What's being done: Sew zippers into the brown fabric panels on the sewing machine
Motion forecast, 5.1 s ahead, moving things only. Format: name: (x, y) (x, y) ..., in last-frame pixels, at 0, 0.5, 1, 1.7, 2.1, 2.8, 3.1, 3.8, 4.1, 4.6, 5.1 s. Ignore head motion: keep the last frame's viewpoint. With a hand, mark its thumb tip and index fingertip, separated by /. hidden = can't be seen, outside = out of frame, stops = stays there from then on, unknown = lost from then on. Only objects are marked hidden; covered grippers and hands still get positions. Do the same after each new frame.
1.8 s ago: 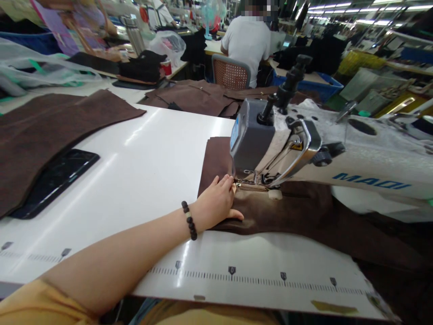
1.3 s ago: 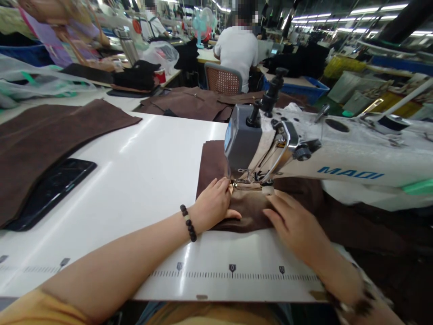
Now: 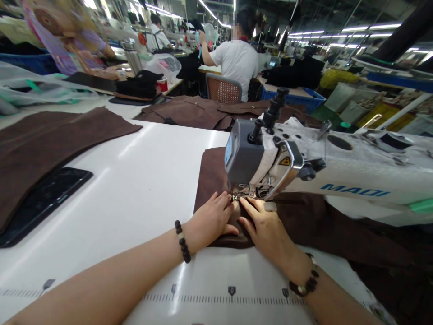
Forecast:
brown fabric panel with zipper: (277, 215) (276, 216) (277, 216) (260, 214) (246, 257) (246, 257) (246, 258) (259, 316) (249, 315) (251, 305) (297, 302)
left hand: (239, 235)/(236, 204) (238, 234)/(237, 205) (239, 231)/(236, 204) (231, 225)/(234, 204) (232, 226)/(231, 211) (236, 235)/(238, 212) (238, 231)/(239, 213) outside outside outside outside
right hand: (243, 216)/(239, 199) (244, 216)/(239, 200) (242, 214)/(239, 198) (258, 219)/(259, 204) (249, 230)/(240, 209) (249, 231)/(238, 214) (248, 231)/(237, 215) (269, 259)/(249, 256) (256, 246)/(238, 249) (256, 245)/(246, 229) outside/(270, 293)

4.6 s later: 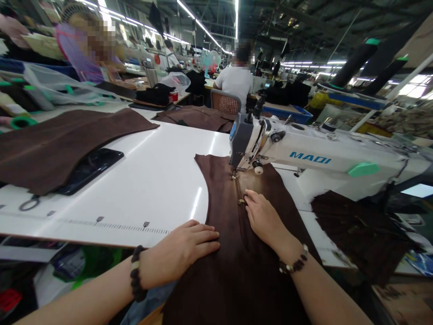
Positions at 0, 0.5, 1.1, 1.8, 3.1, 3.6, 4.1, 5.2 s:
brown fabric panel with zipper: (244, 237) (271, 217) (270, 219) (269, 214) (251, 210) (250, 210) (243, 229) (239, 227)
left hand: (207, 251)/(225, 250) (268, 210)/(265, 212) (239, 248)/(233, 254) (237, 251)/(235, 253) (235, 252)/(230, 260) (242, 255)/(236, 261) (223, 195)/(222, 196) (233, 246)/(236, 209)
right hand: (248, 204)/(241, 197) (262, 261)/(258, 234) (262, 266)/(256, 237) (259, 261)/(249, 237) (255, 258)/(242, 234) (258, 250)/(245, 224) (253, 305)/(231, 263) (244, 218)/(239, 202)

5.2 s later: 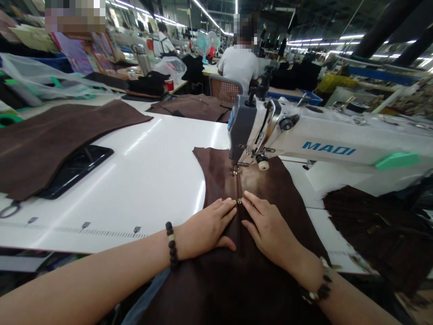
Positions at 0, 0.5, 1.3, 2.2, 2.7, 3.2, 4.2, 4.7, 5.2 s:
brown fabric panel with zipper: (242, 230) (244, 224) (242, 215) (236, 208) (239, 207) (238, 211) (244, 210) (243, 203) (242, 196)
left hand: (236, 252)/(238, 209) (240, 249)/(240, 206) (238, 233)/(238, 197) (236, 210)/(239, 183) (236, 208)/(239, 182) (232, 212)/(233, 187) (237, 235)/(238, 212) (236, 218)/(238, 198) (235, 204)/(238, 188)
right hand: (247, 220)/(242, 201) (251, 218)/(240, 204) (245, 206)/(239, 192) (240, 183)/(236, 177) unknown

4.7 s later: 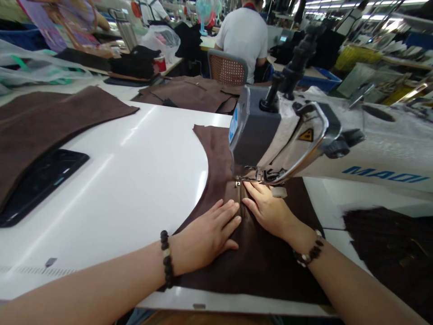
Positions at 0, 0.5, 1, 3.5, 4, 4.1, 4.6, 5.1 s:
brown fabric panel with zipper: (247, 226) (246, 213) (245, 207) (246, 190) (253, 226) (254, 225) (252, 225) (249, 227)
left hand: (238, 246)/(241, 220) (237, 226)/(241, 205) (240, 234)/(243, 205) (231, 204)/(237, 191) (237, 212)/(235, 200) (239, 213)/(236, 198) (245, 221)/(237, 191) (243, 222)/(236, 190)
right hand: (245, 197)/(242, 185) (248, 187)/(245, 193) (247, 196)/(243, 190) unknown

